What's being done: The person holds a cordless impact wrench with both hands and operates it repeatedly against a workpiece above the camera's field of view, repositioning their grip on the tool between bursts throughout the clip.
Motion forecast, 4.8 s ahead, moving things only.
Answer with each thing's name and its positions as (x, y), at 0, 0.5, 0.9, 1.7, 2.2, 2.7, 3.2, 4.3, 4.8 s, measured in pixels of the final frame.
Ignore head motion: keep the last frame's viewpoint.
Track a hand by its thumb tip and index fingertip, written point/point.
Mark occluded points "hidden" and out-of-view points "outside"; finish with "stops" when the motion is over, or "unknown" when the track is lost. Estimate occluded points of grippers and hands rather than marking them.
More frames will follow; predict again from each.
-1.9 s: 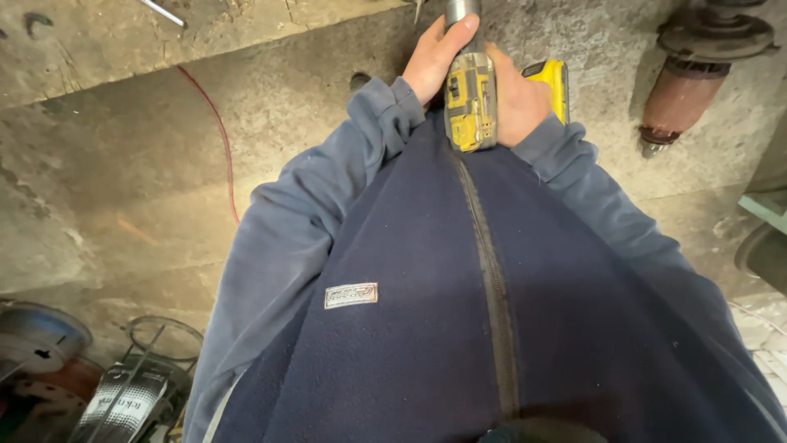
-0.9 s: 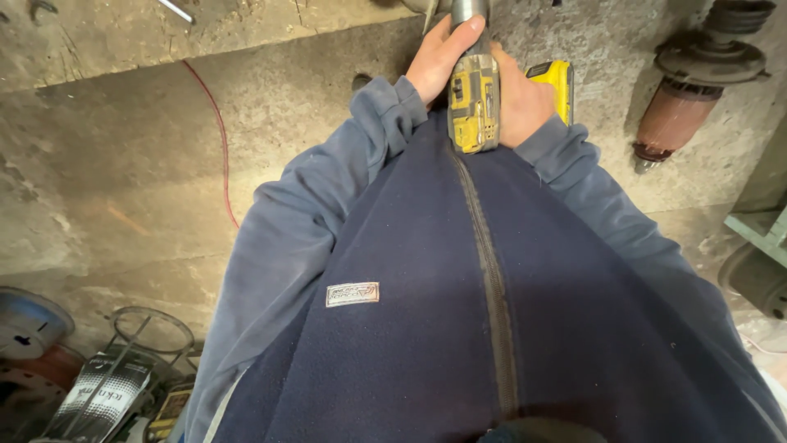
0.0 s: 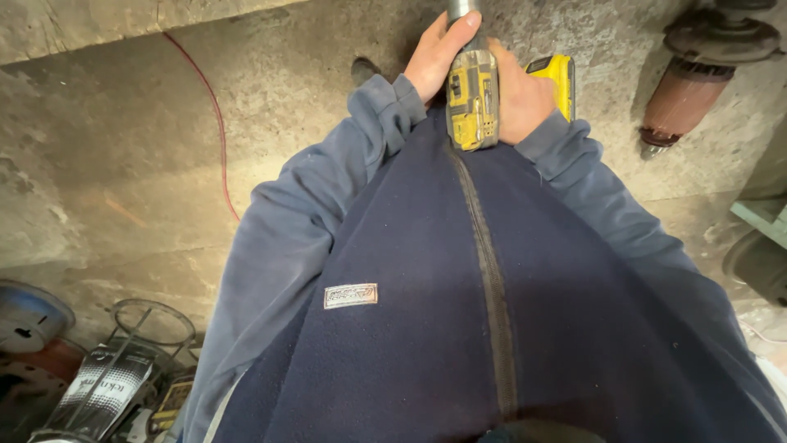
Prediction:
right hand: (479, 94)/(490, 44) (481, 97)/(494, 47) (482, 94)/(492, 50) (480, 99)/(480, 65) (482, 99)/(476, 63) (482, 91)/(482, 57) (477, 102)/(482, 56) (481, 89)/(494, 46) (483, 95)/(496, 43)

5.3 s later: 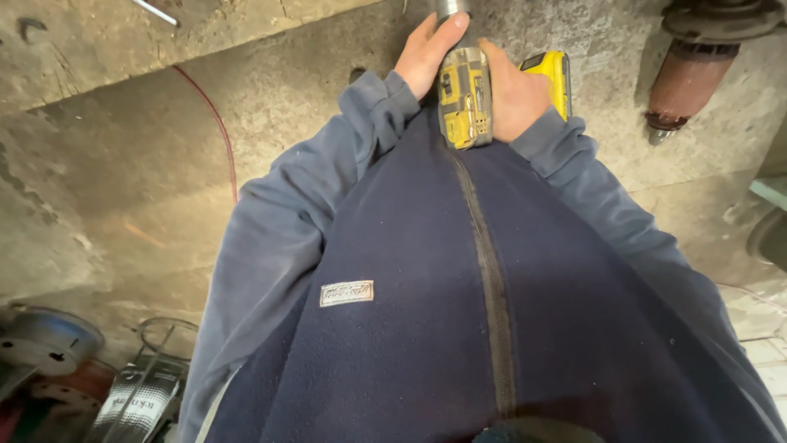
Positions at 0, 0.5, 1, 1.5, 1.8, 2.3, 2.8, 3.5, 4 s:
right hand: (473, 95)/(485, 45) (474, 95)/(487, 44) (475, 95)/(487, 48) (474, 95)/(484, 60) (474, 90)/(476, 68) (477, 93)/(481, 59) (473, 96)/(479, 61) (477, 93)/(485, 55) (473, 99)/(477, 77)

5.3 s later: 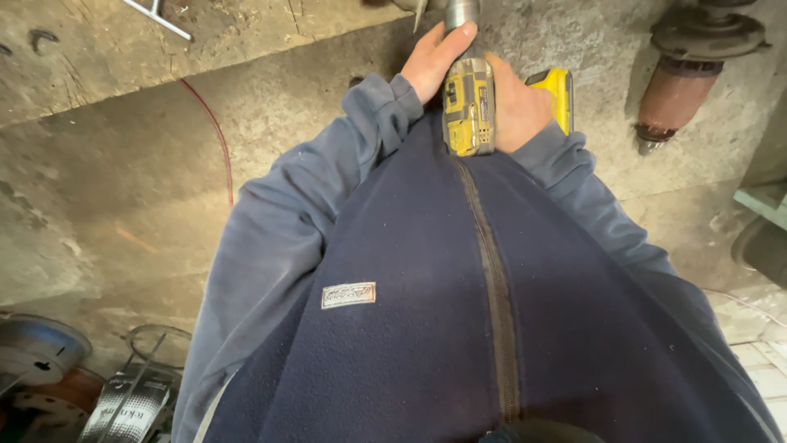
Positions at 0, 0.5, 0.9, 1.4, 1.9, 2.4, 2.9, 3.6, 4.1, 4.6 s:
right hand: (474, 102)/(486, 61) (475, 100)/(486, 60) (475, 98)/(483, 62) (470, 101)/(483, 67) (475, 86)/(479, 55) (468, 91)/(471, 59) (473, 92)/(479, 54) stops

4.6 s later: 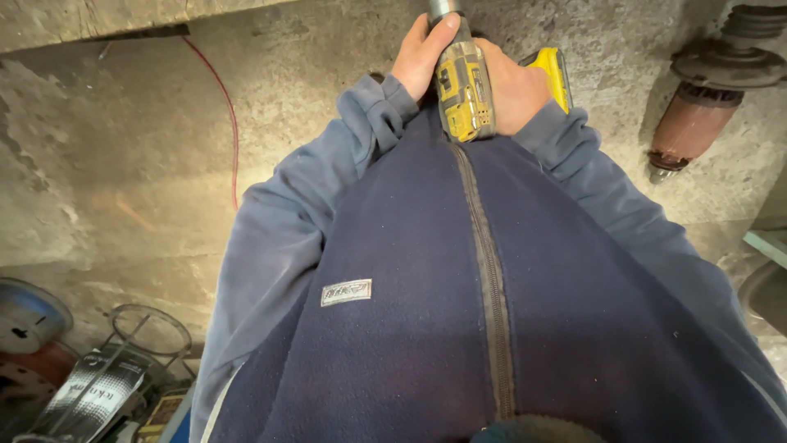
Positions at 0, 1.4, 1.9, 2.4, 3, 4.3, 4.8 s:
yellow and black cordless driver: (461, 79) (560, 70) (544, 46) (510, 43) (475, 39) (471, 33) (469, 33)
right hand: (466, 89)/(467, 57) (560, 56)/(573, 30) (559, 26)/(546, 12) (523, 13)/outside (481, 52)/(484, 6) (479, 48)/outside (477, 47)/outside

